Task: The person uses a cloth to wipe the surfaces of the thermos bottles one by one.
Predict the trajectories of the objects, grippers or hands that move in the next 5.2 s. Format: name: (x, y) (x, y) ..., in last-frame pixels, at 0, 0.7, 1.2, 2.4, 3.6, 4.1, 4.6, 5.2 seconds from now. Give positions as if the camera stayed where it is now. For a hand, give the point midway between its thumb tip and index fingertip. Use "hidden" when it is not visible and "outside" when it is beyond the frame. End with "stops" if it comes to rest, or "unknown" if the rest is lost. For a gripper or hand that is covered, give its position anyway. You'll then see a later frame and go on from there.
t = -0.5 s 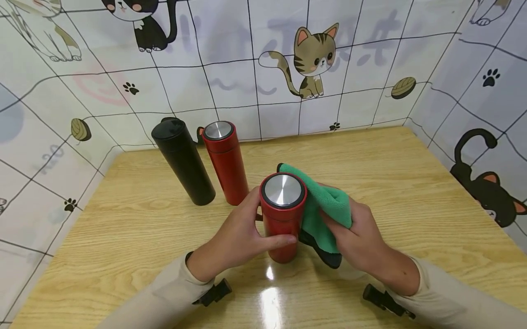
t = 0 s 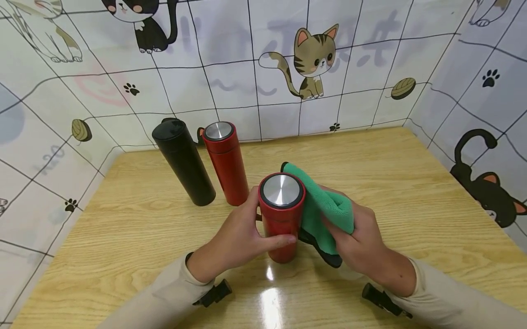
green cloth with black trim: (322, 215) (319, 218) (319, 217) (314, 224) (317, 218) stops
left hand: (291, 211) (289, 209) (290, 207) (283, 203) (282, 206) stops
right hand: (320, 201) (317, 203) (318, 202) (310, 206) (316, 203) stops

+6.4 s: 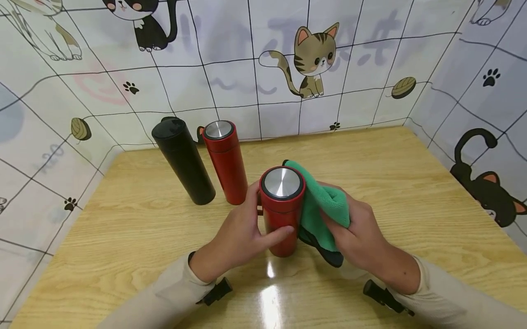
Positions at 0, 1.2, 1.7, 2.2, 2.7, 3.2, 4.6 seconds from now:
green cloth with black trim: (319, 214) (317, 226) (315, 228) (315, 228) (315, 229) (317, 229) (314, 225)
right hand: (318, 197) (312, 204) (310, 206) stops

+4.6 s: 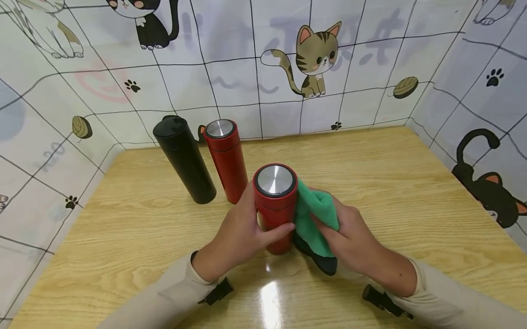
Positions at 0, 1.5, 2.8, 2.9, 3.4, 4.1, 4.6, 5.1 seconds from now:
red thermos with silver top: (276, 209) (270, 218) (263, 214) (264, 215) (275, 217) (248, 219) (242, 227) (243, 229)
green cloth with black trim: (315, 225) (315, 197) (313, 200) (313, 200) (329, 210) (306, 236) (304, 263) (304, 262)
left hand: (286, 202) (289, 212) (284, 206) (285, 207) (292, 209) (262, 206) (265, 222) (268, 224)
right hand: (309, 203) (319, 202) (317, 212) (318, 212) (329, 190) (307, 204) (293, 221) (294, 220)

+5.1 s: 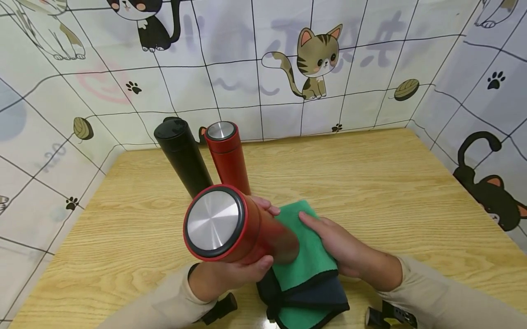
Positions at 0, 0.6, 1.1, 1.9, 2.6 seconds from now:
red thermos with silver top: (244, 231) (247, 233) (248, 204) (278, 158) (277, 161)
green cloth with black trim: (305, 265) (306, 265) (310, 257) (317, 258) (307, 254)
left hand: (269, 227) (270, 228) (269, 195) (287, 141) (287, 148)
right hand: (294, 222) (295, 222) (304, 222) (313, 229) (313, 225)

